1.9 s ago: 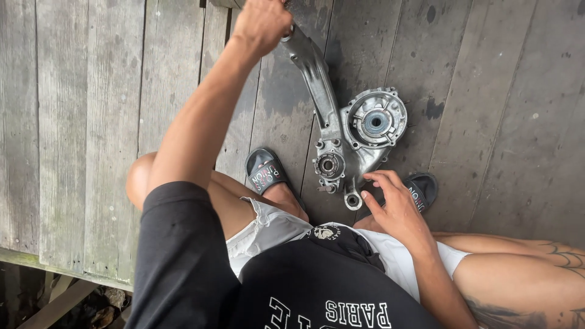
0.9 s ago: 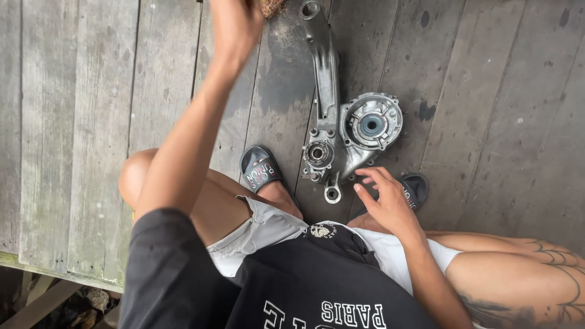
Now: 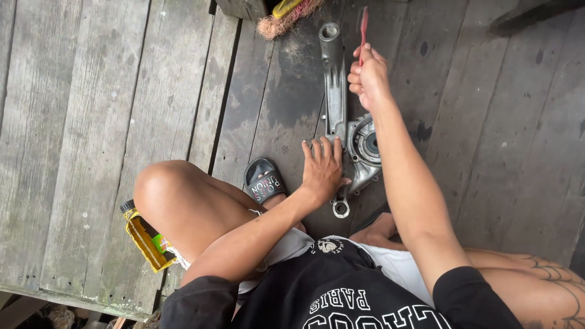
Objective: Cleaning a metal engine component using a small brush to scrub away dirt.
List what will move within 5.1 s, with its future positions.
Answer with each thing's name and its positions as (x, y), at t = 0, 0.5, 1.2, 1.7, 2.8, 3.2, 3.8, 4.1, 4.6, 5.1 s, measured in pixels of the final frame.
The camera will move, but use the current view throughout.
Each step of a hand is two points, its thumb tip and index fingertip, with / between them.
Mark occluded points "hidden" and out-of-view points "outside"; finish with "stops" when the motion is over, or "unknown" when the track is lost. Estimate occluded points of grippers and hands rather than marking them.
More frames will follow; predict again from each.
red toothbrush: (363, 38) (354, 52) (361, 110) (345, 131) (353, 134) (361, 154) (355, 183) (353, 191) (355, 193) (361, 203)
left hand: (348, 179)/(333, 136) (346, 178)/(335, 138) (336, 181)/(334, 148) (329, 176)/(330, 145) (338, 181)/(324, 142) (338, 181)/(325, 143) (339, 176)/(325, 137) (340, 173)/(326, 134) stops
right hand: (368, 44)/(358, 56) (360, 57)/(348, 73) (369, 113)/(373, 121) (350, 130)/(359, 137) (363, 131)/(372, 152) (367, 155)/(380, 175) (361, 189)/(355, 209) (357, 195)/(354, 215) (362, 196)/(361, 216) (368, 208)/(370, 225)

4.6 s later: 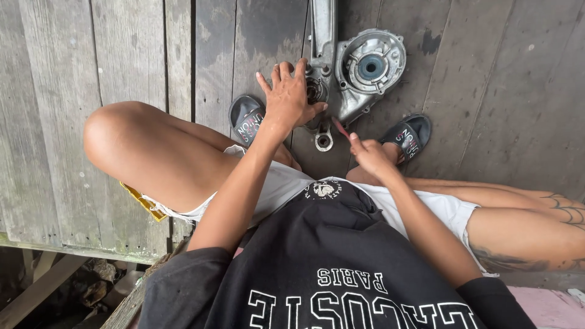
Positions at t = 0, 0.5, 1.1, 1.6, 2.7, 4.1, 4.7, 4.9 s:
silver metal engine casing: (336, 64) (342, 63) (340, 61) (339, 58) (337, 58) (336, 50) (338, 59) (334, 59)
red toothbrush: (346, 133) (354, 144) (369, 126) (351, 122) (353, 114) (337, 101) (342, 106) (347, 102)
left hand: (321, 107)/(300, 61) (319, 111)/(307, 58) (316, 107)/(305, 55) (316, 102)/(292, 51) (335, 91)/(296, 66) (309, 119)/(288, 116) (310, 114)/(288, 113) (315, 119)/(294, 120)
right hand: (353, 136)/(355, 158) (362, 148)/(366, 167) (371, 135)/(375, 153) (359, 127)/(365, 149) (360, 123)/(357, 140) (344, 110)/(335, 130) (351, 114)/(344, 133) (356, 110)/(347, 130)

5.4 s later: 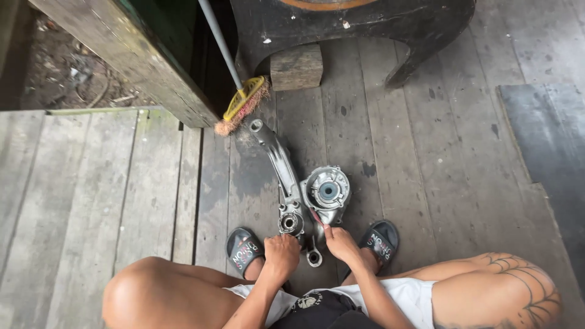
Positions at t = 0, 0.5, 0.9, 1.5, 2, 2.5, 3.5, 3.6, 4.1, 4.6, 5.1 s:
red toothbrush: (320, 222) (320, 225) (320, 225) (320, 225) (320, 225) (319, 227) (320, 226) (316, 226) (315, 218) (315, 221) (315, 235)
right hand: (328, 227)/(330, 240) (327, 229)/(329, 243) (327, 230)/(329, 245) (325, 229)/(326, 247) (326, 228)/(328, 247) (325, 229)/(324, 248) (326, 230)/(327, 247) (322, 232)/(324, 247) (320, 223)/(322, 242) (322, 226)/(322, 249) (322, 242)/(323, 264)

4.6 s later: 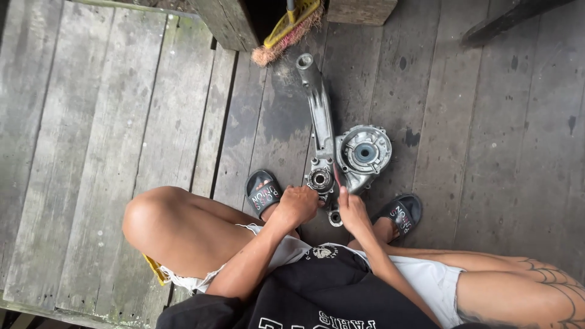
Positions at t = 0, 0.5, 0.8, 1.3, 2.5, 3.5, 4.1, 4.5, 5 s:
red toothbrush: (339, 181) (337, 196) (335, 193) (335, 192) (348, 186) (343, 187) (349, 189) (348, 187) (345, 184)
right hand: (346, 188)/(339, 210) (343, 204)/(339, 226) (341, 199)/(335, 222) (341, 200)/(336, 220) (354, 192)/(348, 209) (350, 195)/(346, 211) (355, 196)/(351, 211) (353, 194)/(349, 209) (351, 191)/(348, 207)

